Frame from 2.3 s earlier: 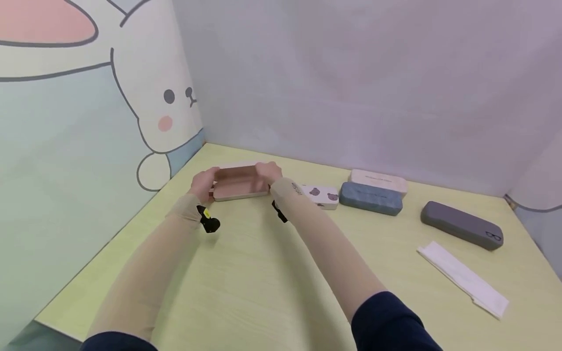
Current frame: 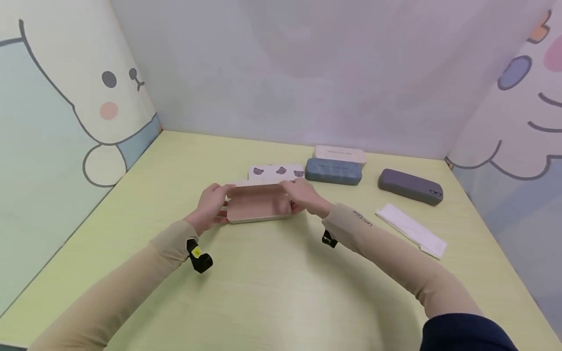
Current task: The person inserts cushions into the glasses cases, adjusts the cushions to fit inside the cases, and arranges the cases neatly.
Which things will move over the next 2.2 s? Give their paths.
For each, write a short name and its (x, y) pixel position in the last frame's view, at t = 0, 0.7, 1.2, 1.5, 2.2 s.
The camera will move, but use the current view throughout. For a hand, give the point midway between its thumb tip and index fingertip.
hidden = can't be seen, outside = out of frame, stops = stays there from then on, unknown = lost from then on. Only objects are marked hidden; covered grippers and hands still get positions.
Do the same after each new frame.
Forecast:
glasses case with pink lining: (258, 202) (294, 199) (316, 197) stops
left hand: (229, 191) (269, 186) (292, 184) (296, 183) unknown
right hand: (284, 187) (321, 186) (342, 186) (346, 187) unknown

